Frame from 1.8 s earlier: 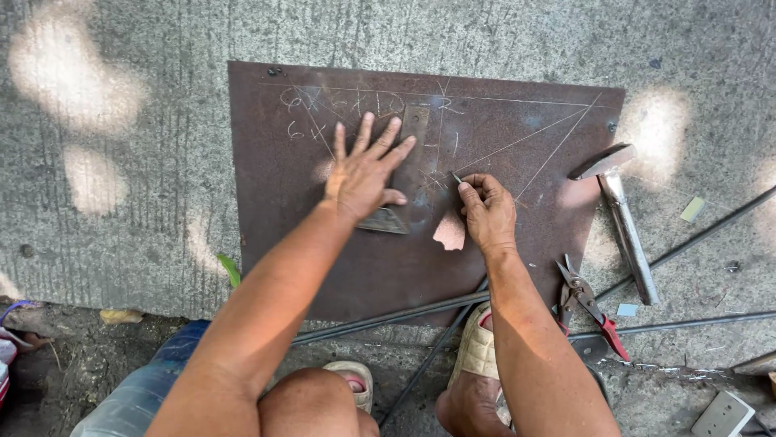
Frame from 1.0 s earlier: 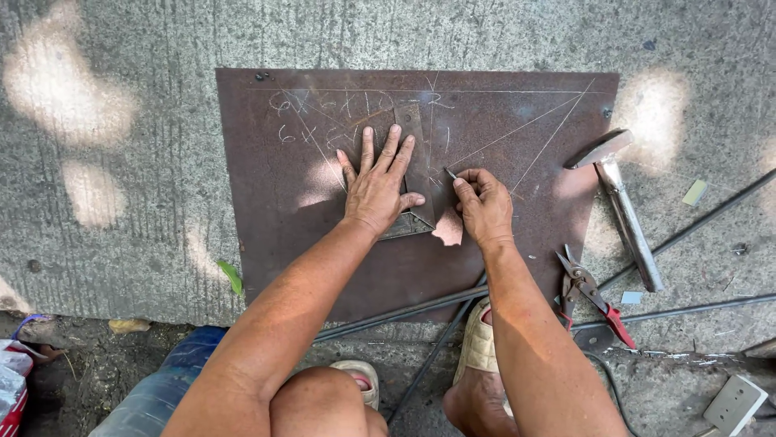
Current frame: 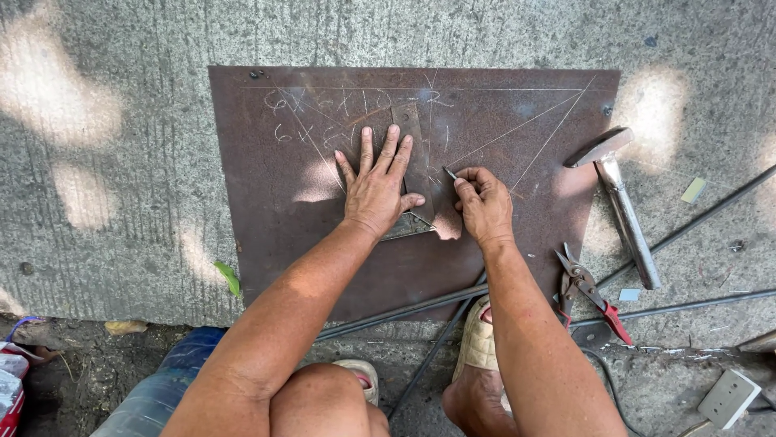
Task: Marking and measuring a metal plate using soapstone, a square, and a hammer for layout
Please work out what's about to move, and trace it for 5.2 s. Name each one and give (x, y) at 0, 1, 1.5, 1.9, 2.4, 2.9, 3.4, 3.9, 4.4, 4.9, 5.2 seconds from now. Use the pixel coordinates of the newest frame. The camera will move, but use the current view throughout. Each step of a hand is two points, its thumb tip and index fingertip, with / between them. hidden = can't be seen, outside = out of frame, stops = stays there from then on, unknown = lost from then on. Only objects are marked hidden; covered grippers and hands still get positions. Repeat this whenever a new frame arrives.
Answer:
metal try square: (417, 177) (417, 181) (416, 179) (417, 179) (393, 220) (408, 188) stops
small thin marking scriber: (451, 175) hidden hidden hidden (493, 198) (467, 198) (473, 187) stops
left hand: (419, 202)/(406, 140) (415, 202)/(403, 141) (416, 200)/(403, 140) (417, 199)/(405, 139) (407, 205)/(372, 149) (399, 229)/(369, 176) (401, 239)/(387, 185) (402, 239)/(386, 183) (408, 242)/(388, 183) (416, 246)/(412, 186) (412, 244)/(412, 186)
right hand: (459, 185)/(454, 180) (423, 133)/(426, 135) (439, 119)/(439, 114) (440, 198)/(443, 199) (495, 207)/(499, 203) (452, 202)/(460, 206) (455, 192)/(462, 194) stops

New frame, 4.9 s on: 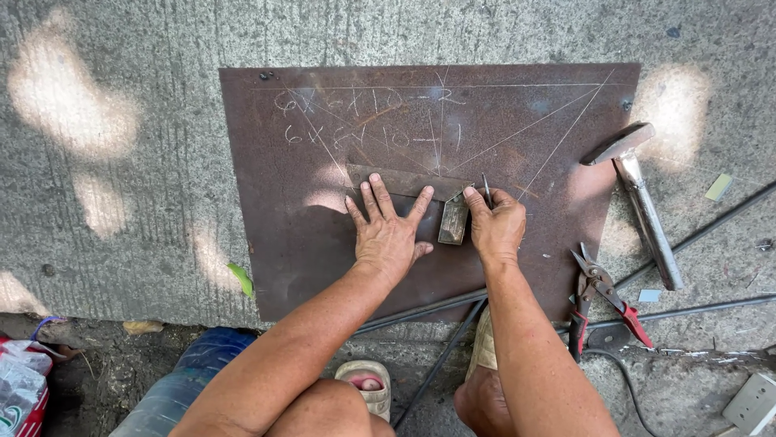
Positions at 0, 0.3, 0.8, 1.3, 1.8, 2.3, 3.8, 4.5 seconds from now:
right hand: (469, 195)/(474, 197) (469, 194)/(475, 197) (470, 193)/(475, 197) (470, 193)/(476, 197) (469, 194)/(474, 198) (467, 195)/(471, 199) (492, 182)/(485, 185) (509, 188)/(508, 192)

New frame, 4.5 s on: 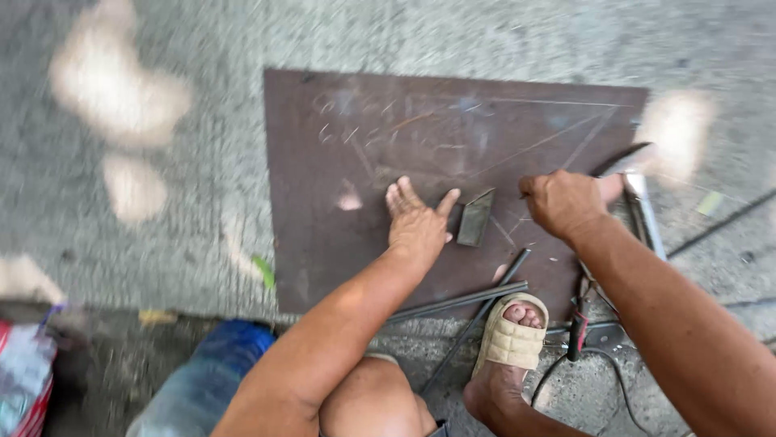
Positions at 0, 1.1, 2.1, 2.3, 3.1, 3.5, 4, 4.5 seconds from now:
metal try square: (439, 189) (415, 232) (435, 224) stops
left hand: (449, 238)/(452, 191) (421, 221)/(421, 172) (439, 209)/(461, 169) (441, 208)/(465, 170) (449, 218)/(467, 167) stops
right hand: (536, 192)/(533, 196) (494, 199)/(492, 195) (498, 197)/(496, 190) (497, 198)/(496, 190) (501, 198)/(499, 188) (502, 199)/(500, 187) (491, 198)/(489, 192) (476, 239)/(475, 234)

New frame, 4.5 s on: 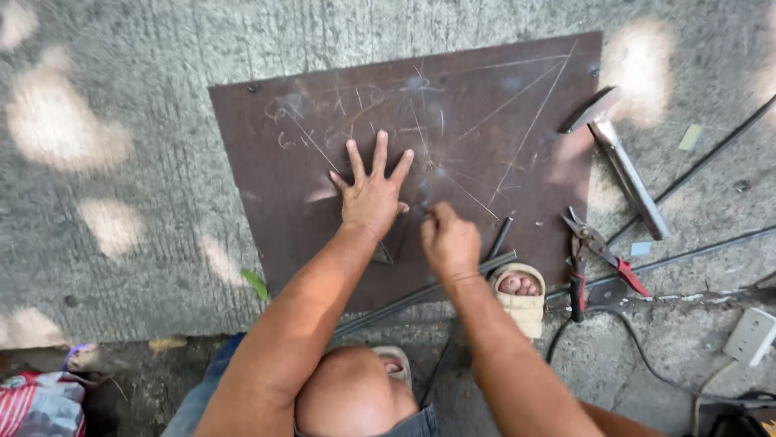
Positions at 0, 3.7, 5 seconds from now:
metal try square: (399, 225) (346, 239) (346, 239)
steel-handled hammer: (620, 163) (620, 163) (588, 185)
left hand: (403, 214)/(407, 162) (255, 247)/(236, 249) (229, 257)/(210, 244)

